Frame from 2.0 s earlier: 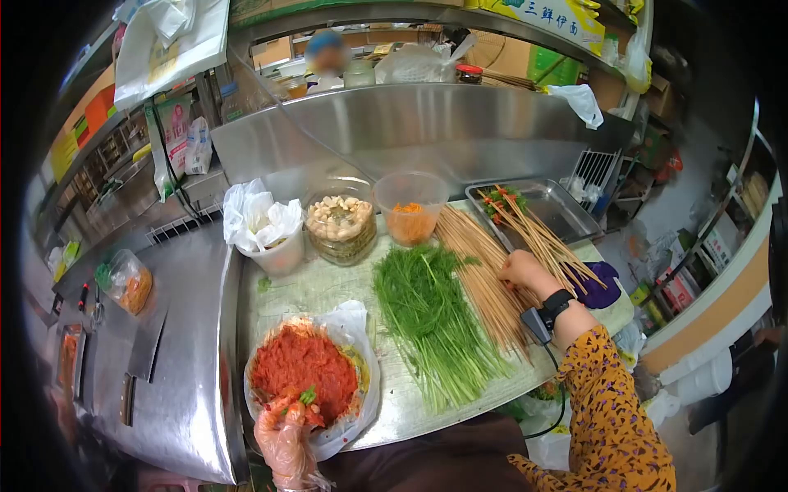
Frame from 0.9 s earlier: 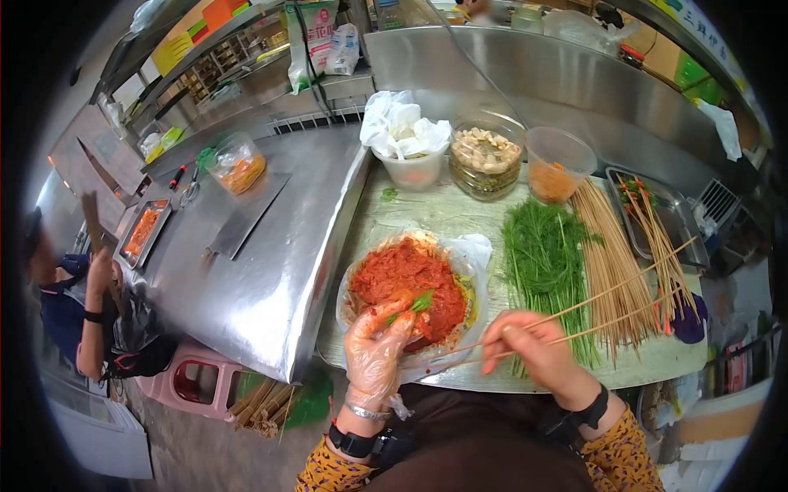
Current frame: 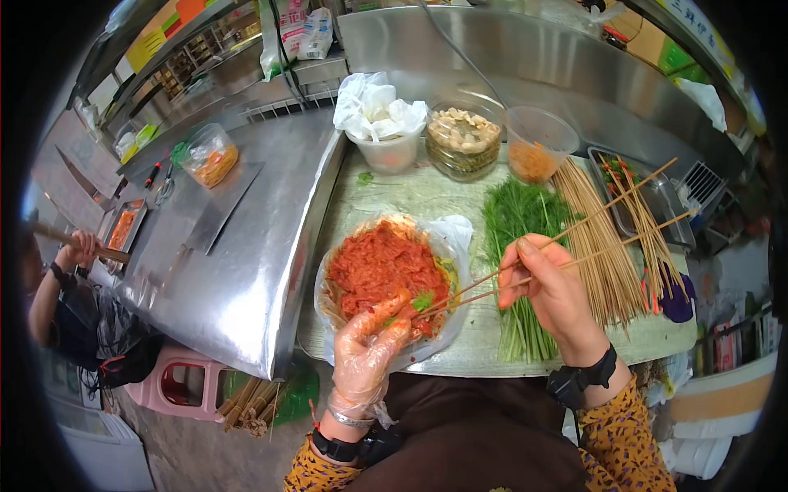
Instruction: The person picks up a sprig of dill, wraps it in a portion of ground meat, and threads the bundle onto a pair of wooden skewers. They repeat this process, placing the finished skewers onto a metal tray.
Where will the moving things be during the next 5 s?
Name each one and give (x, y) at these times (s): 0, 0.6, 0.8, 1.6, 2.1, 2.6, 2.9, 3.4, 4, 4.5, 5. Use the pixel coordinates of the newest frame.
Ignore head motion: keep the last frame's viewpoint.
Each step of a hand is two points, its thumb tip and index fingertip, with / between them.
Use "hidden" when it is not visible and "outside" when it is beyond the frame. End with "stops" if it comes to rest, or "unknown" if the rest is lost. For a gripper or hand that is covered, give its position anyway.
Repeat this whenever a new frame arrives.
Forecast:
meat and dill bundle: (411, 309) (411, 317) (390, 303) (380, 294) (369, 289) (374, 283) (373, 280) (307, 272) (635, 169) hidden hidden
pair of wooden skewers: (558, 255) (555, 251) (559, 278) (529, 327) (512, 396) (447, 385) (458, 380) (514, 310) (664, 233) hidden hidden
left hand: (404, 328)/(402, 300) (396, 327)/(403, 305) (378, 314)/(383, 292) (370, 310)/(371, 285) (359, 301)/(360, 280) (354, 302)/(357, 281) (356, 301)/(353, 279) (299, 294)/(260, 254) (331, 303)/(296, 266) (345, 303)/(326, 273) (370, 312)/(358, 287)
right hand: (529, 241)/(509, 264) (525, 239)/(505, 262) (546, 253)/(520, 277) (506, 323)/(487, 323) (442, 366)/(438, 358) (411, 367)/(402, 363) (404, 344)/(393, 339) (535, 307)/(513, 304) (667, 230)/(659, 222) (580, 219)/(575, 218) (572, 177)/(566, 173)

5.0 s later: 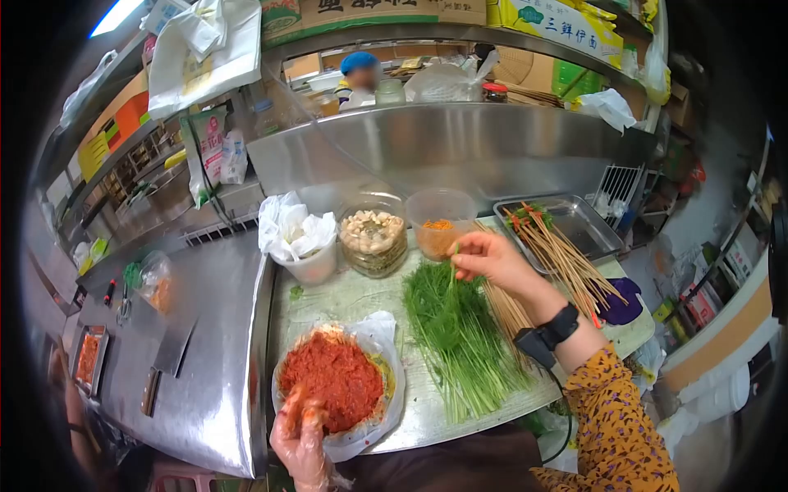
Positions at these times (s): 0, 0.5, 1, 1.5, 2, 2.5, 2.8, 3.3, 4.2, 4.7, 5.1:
sprig of dill: (452, 289) (399, 383) (386, 398) (371, 399) (366, 419) (394, 417) (403, 412) (402, 417) (417, 414) (419, 414) (417, 407)
portion of red ground meat: hidden hidden hidden hidden hidden hidden hidden hidden (328, 391) (316, 373) (318, 378)
left hand: (312, 411)/(301, 394) (401, 397)/(388, 383) (345, 405)/(343, 397) (357, 413)/(347, 402) (366, 431)/(357, 420) (300, 412)/(295, 407) (312, 398)/(311, 392) (319, 400)/(322, 392) (324, 402)/(332, 389) (320, 371)/(320, 361) (324, 376)/(335, 374)
right hand: (457, 258)/(452, 255) (404, 370)/(399, 363) (398, 391)/(388, 366) (371, 403)/(365, 394) (373, 420)/(368, 412) (405, 417)/(401, 409) (413, 410)/(411, 402) (412, 414)/(409, 406) (424, 409)/(421, 402) stops

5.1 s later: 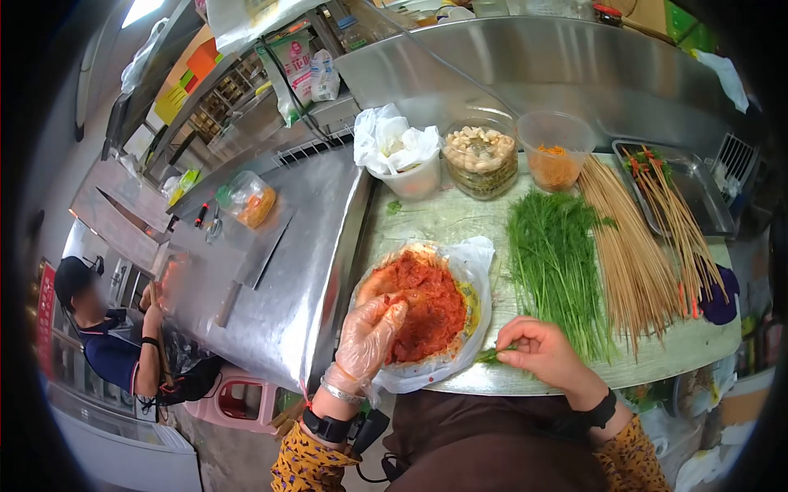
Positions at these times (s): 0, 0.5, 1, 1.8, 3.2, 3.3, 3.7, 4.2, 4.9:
sprig of dill: (491, 355) (424, 350) (431, 336) (409, 327) (428, 339) (425, 342) (416, 331) (412, 336) (389, 319)
portion of red ground meat: (390, 304) (412, 338) (418, 344) (396, 335) (410, 342) (411, 343) (410, 336) (409, 346) (394, 334)
pair of wooden skewers: hidden hidden hidden hidden (504, 292) (520, 282) (542, 275) (536, 278) (498, 382)
left hand: (397, 302)/(411, 302) (402, 320)/(418, 329) (417, 342)/(411, 334) (397, 337)/(397, 326) (410, 353)/(414, 340) (407, 355)/(412, 339) (410, 349)/(407, 322) (395, 347)/(408, 332) (377, 338)/(384, 320)
right hand: (504, 358)/(502, 346) (442, 351)/(440, 343) (506, 294)/(506, 283) (641, 240)/(645, 243) (499, 273)/(478, 285) (504, 274)/(485, 287) (505, 275)/(489, 290) (503, 277)/(486, 289) (464, 369)/(448, 363)

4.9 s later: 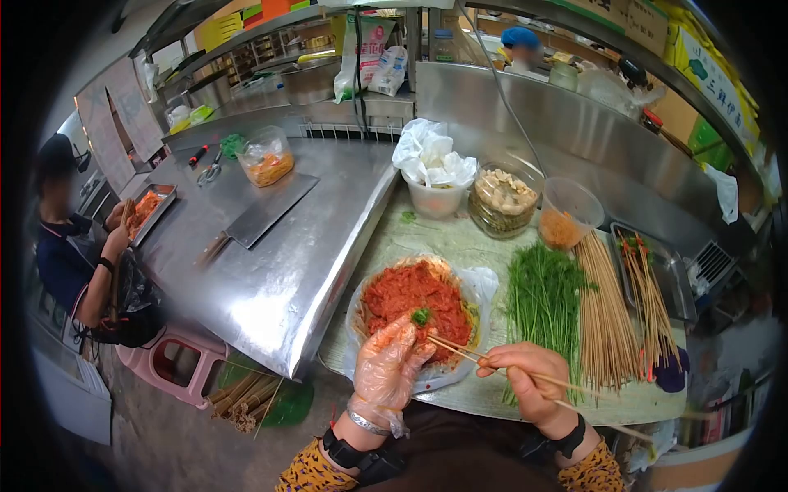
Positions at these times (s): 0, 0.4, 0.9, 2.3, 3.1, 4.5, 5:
pair of wooden skewers: (538, 383) (520, 418) (528, 415) hidden hidden hidden hidden
sprig of dill: hidden hidden hidden (549, 317) (570, 302) (488, 379) (490, 347)
left hand: (406, 333)/(411, 317) (397, 324)/(399, 309) (399, 325)/(399, 313) (398, 323)/(394, 299) (399, 334)/(400, 319) (491, 360)/(488, 366) (461, 347)/(464, 339)
right hand: (509, 369)/(493, 363) (465, 381)/(459, 369) (451, 362)/(445, 352) (555, 319)/(561, 319) (592, 285)/(585, 284) (516, 329)/(514, 316) (495, 356)/(495, 338)

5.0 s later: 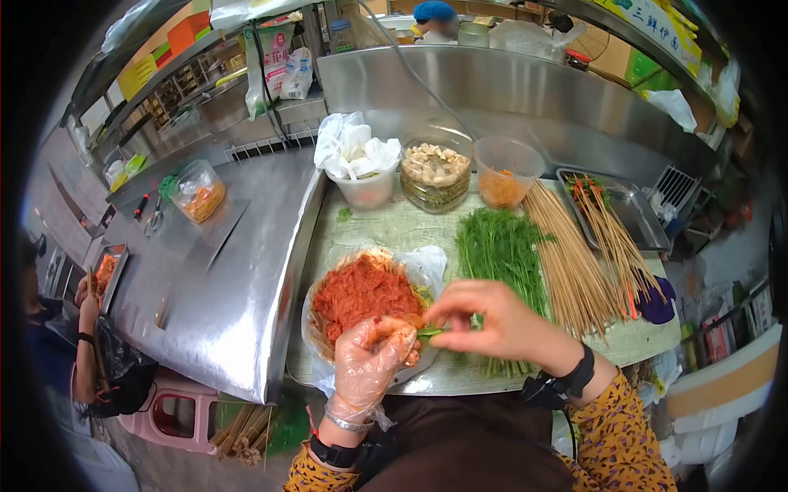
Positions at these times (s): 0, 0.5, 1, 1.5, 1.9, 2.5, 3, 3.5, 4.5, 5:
sprig of dill: (436, 331) (420, 324) (426, 311) (453, 330) (460, 336) (462, 340) (403, 339) (404, 328) (373, 302) (393, 310)
portion of red ground meat: hidden hidden hidden hidden (337, 317) (354, 318) (389, 333) (389, 337) (365, 317) (379, 321)
pair of wooden skewers: hidden hidden hidden hidden hidden hidden hidden hidden (598, 219) (539, 305)
left hand: (406, 338)/(410, 328) (396, 343)/(389, 335) (366, 333)/(357, 309) (347, 351)/(340, 342) (341, 318)/(339, 324) (360, 316)/(357, 306) (395, 328)/(405, 325) (387, 338)/(385, 327) (361, 315)/(355, 304) (376, 325)/(368, 311)
right hand: (442, 339)/(437, 321) (436, 328)/(430, 314) (447, 315)/(445, 304) (476, 324)/(476, 316) (481, 329)/(482, 323) (482, 335)/(481, 327) (423, 339)/(423, 331) (523, 242)/(523, 236) (598, 222)/(591, 223) (482, 325)/(468, 328)

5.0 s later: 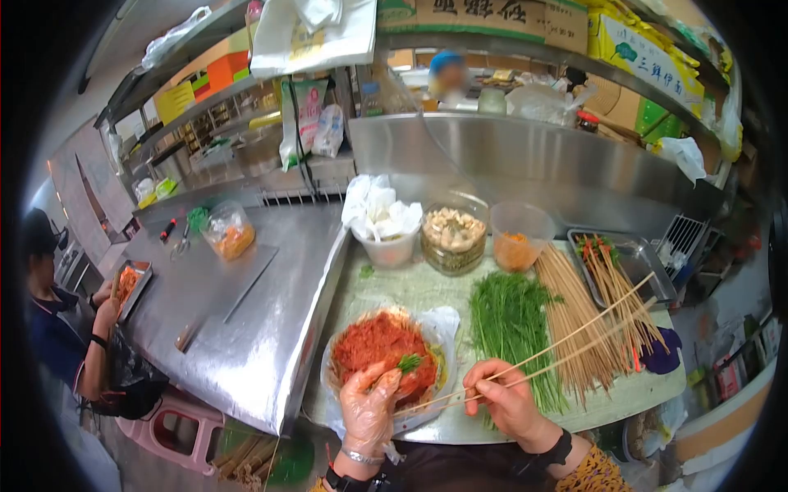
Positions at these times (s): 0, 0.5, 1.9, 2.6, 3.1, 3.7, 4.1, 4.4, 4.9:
sprig of dill: (408, 364) (427, 379) (401, 368) (390, 360) (386, 359) (387, 364) (439, 292) (596, 239) hidden
portion of red ground meat: (394, 373) (412, 386) (401, 378) (392, 374) (386, 373) (387, 377) (436, 299) (591, 244) hidden
pair of wooden skewers: (536, 364) (525, 338) (535, 348) (516, 413) (503, 438) (505, 465) (540, 346) (630, 298) hidden
left hand: (391, 376)/(385, 364) (411, 393)/(410, 383) (389, 382)/(394, 367) (378, 376)/(383, 355) (377, 374)/(377, 356) (384, 378)/(381, 359) (358, 363)/(340, 338) (369, 368)/(352, 348) (368, 370)/(355, 348)
right hand: (484, 381)/(472, 383) (512, 327)/(495, 342) (513, 337)/(494, 351) (478, 397)/(465, 397) (442, 410)/(437, 404) (422, 408)/(418, 397) (562, 348)/(550, 347) (632, 285)/(624, 281) (537, 338)/(541, 335)

